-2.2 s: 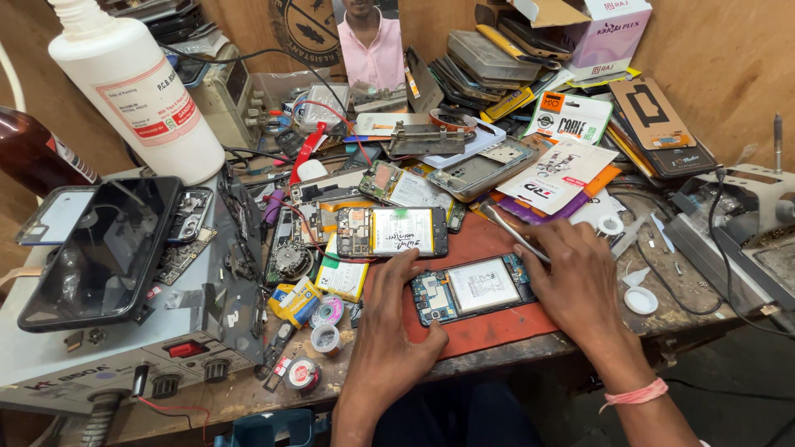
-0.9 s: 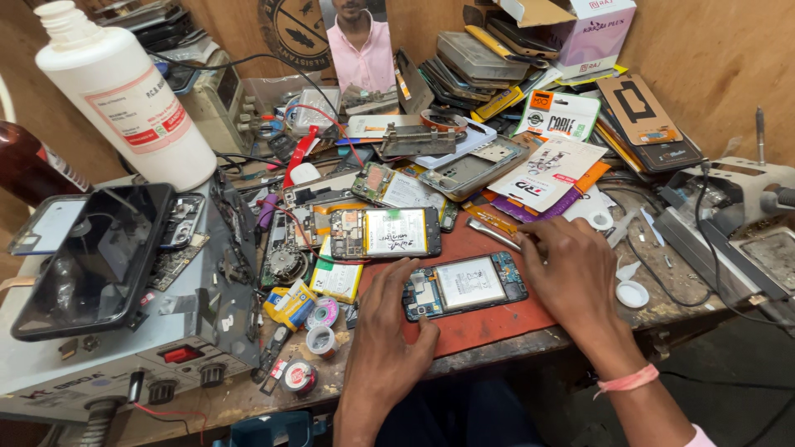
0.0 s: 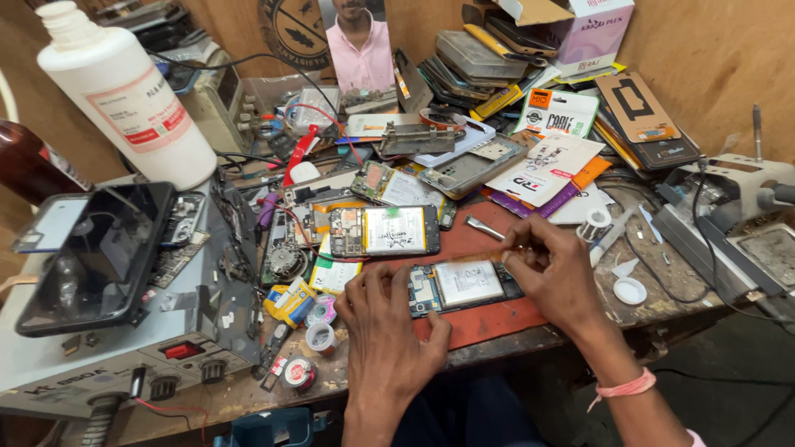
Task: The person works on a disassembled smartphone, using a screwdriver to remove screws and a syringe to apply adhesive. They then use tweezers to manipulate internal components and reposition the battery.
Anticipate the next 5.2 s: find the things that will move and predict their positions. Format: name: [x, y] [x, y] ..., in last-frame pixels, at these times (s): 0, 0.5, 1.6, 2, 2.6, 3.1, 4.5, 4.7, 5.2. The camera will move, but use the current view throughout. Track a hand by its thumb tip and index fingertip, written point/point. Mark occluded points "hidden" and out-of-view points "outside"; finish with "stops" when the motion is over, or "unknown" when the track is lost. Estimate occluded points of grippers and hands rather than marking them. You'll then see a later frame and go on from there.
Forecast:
opened smartphone with white battery and blue circuit board: [462, 286] [463, 280] [470, 272] [470, 271] [469, 270] [466, 267] [461, 261] stops
left hand: [434, 318]/[407, 266] [439, 321]/[405, 262] [435, 279]/[424, 237] [436, 286]/[422, 237] [445, 280]/[422, 234] [444, 277]/[418, 232] [443, 277]/[429, 244] stops
right hand: [505, 250]/[506, 244] [497, 265]/[500, 257] [501, 251]/[503, 239] [502, 251]/[505, 236] [498, 253]/[499, 237] [497, 255]/[503, 238] [496, 260]/[502, 219] [495, 260]/[502, 219] [497, 252]/[502, 219]

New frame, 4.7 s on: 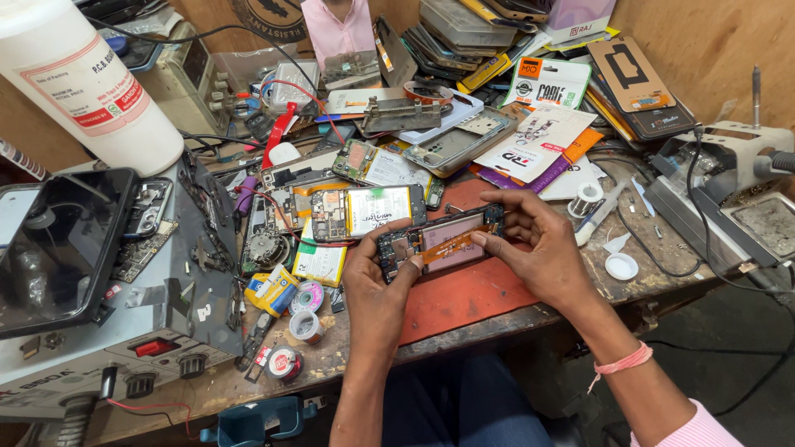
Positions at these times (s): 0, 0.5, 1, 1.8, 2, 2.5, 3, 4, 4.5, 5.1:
right hand: [476, 240]/[482, 197] [478, 231]/[483, 196] [476, 236]/[481, 194] [477, 238]/[485, 195] [478, 236]/[484, 194] [493, 220]/[485, 198] [495, 218]/[489, 206] [490, 231]/[488, 204] stops

